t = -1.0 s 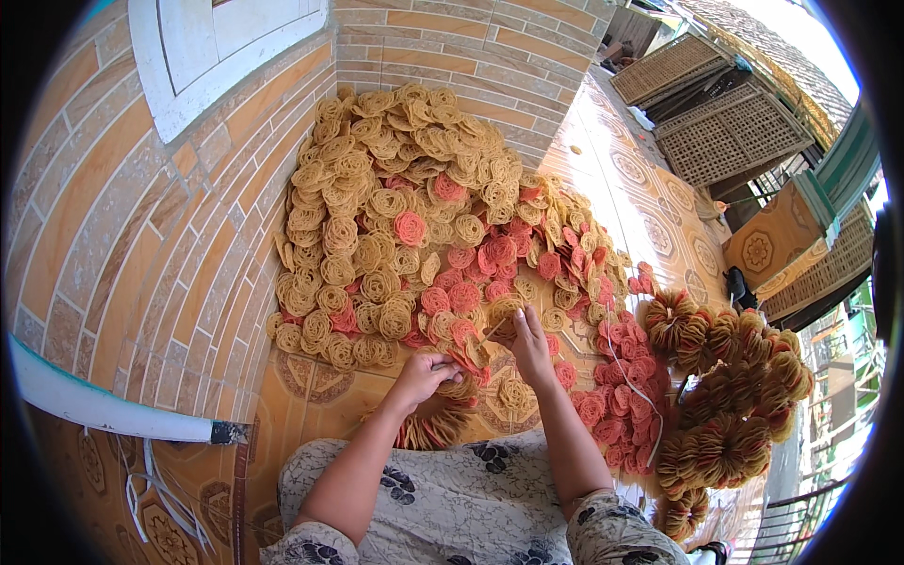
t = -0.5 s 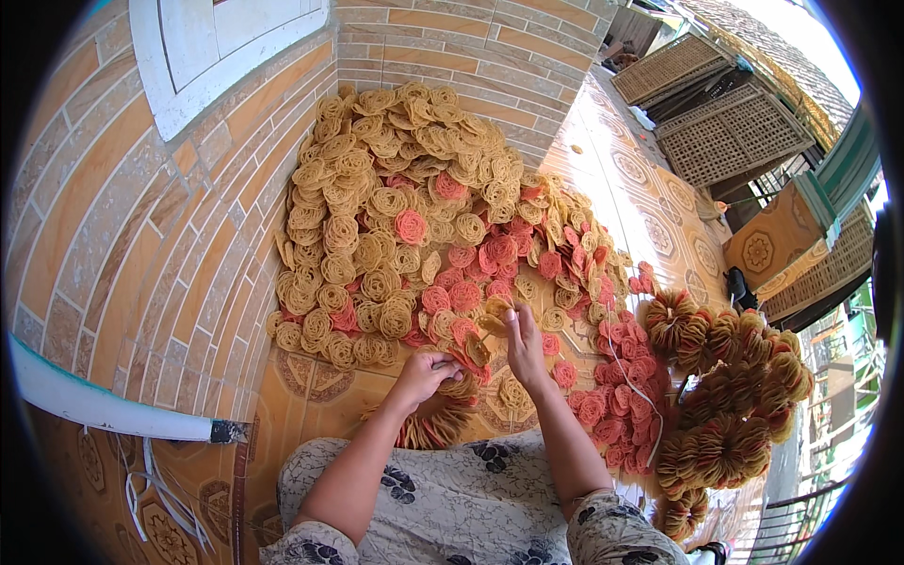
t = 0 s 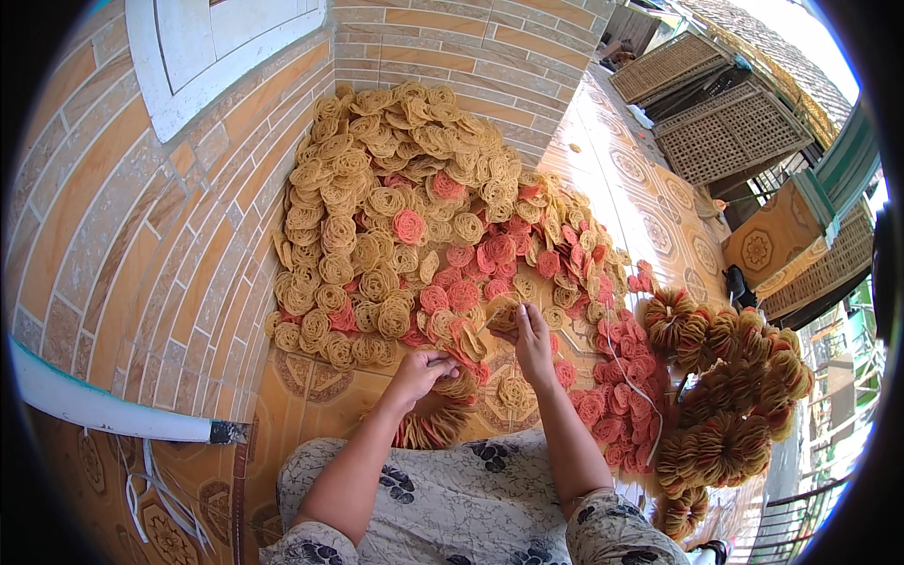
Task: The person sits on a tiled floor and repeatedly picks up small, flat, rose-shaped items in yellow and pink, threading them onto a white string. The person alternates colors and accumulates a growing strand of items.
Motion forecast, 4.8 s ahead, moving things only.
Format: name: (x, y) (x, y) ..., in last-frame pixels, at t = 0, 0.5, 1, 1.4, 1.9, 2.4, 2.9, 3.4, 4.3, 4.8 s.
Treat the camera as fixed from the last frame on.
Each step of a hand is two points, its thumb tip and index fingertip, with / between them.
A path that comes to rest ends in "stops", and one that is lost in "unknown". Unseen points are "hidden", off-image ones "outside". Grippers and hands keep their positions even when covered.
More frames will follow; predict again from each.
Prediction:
yellow rose-shaped cracker: hidden hidden (530, 318) (504, 316) (500, 317) hidden hidden hidden hidden hidden
yellow rose-shaped cracker: hidden hidden hidden hidden hidden (516, 315) (505, 320) (480, 339) hidden hidden
right hand: (522, 306)/(508, 306) (516, 309)/(499, 310) (531, 315)/(530, 318) (521, 307)/(500, 310) (514, 309)/(500, 306) (515, 308)/(523, 297) (517, 309)/(516, 305) (524, 303)/(522, 291) (513, 321)/(521, 315) (509, 312)/(514, 298)

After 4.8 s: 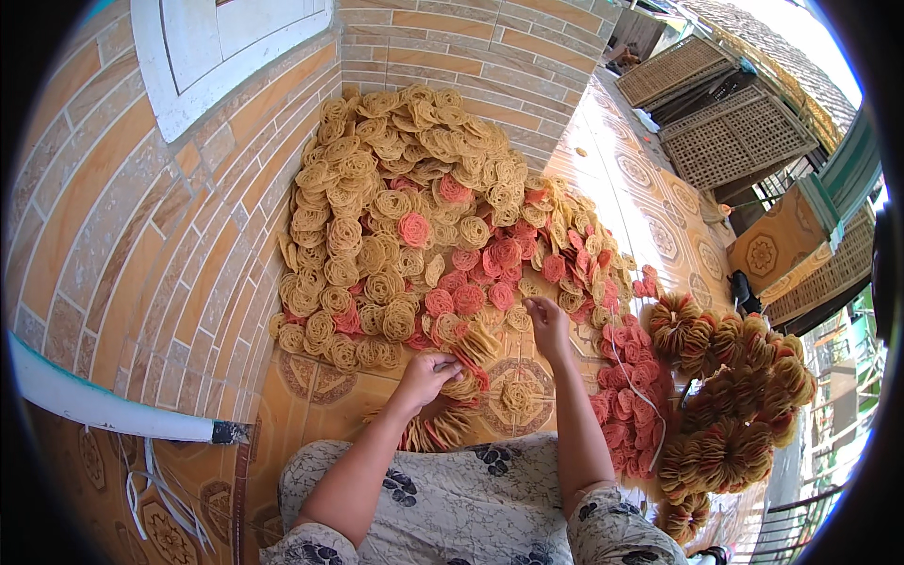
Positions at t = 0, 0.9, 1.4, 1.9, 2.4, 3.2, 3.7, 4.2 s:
strand of yellow and pink crackers on white string: (453, 400) (452, 399) (450, 393) (446, 388) (449, 388) (446, 387) (449, 391) (472, 415)
yellow rose-shaped cracker: (518, 318) (497, 310) hidden hidden hidden hidden hidden hidden
pink rose-shaped cracker: (500, 295) (500, 295) (498, 293) (463, 303) hidden hidden hidden hidden
pink rose-shaped cracker: (469, 298) (469, 298) (469, 298) (476, 301) (482, 304) (477, 294) (491, 322) hidden
left hand: (460, 365)/(465, 364) (459, 364)/(465, 363) (440, 354)/(446, 353) (435, 352)/(439, 352) (436, 354)/(440, 353) (441, 352)/(445, 353) (455, 357)/(456, 352) (292, 342)/(307, 350)
right hand: (514, 316)/(519, 302) (510, 307)/(502, 310) (489, 291)/(495, 286) (476, 303)/(480, 304) (485, 312)/(492, 301) (492, 295)/(491, 302) (500, 315)/(503, 314) (597, 369)/(620, 388)

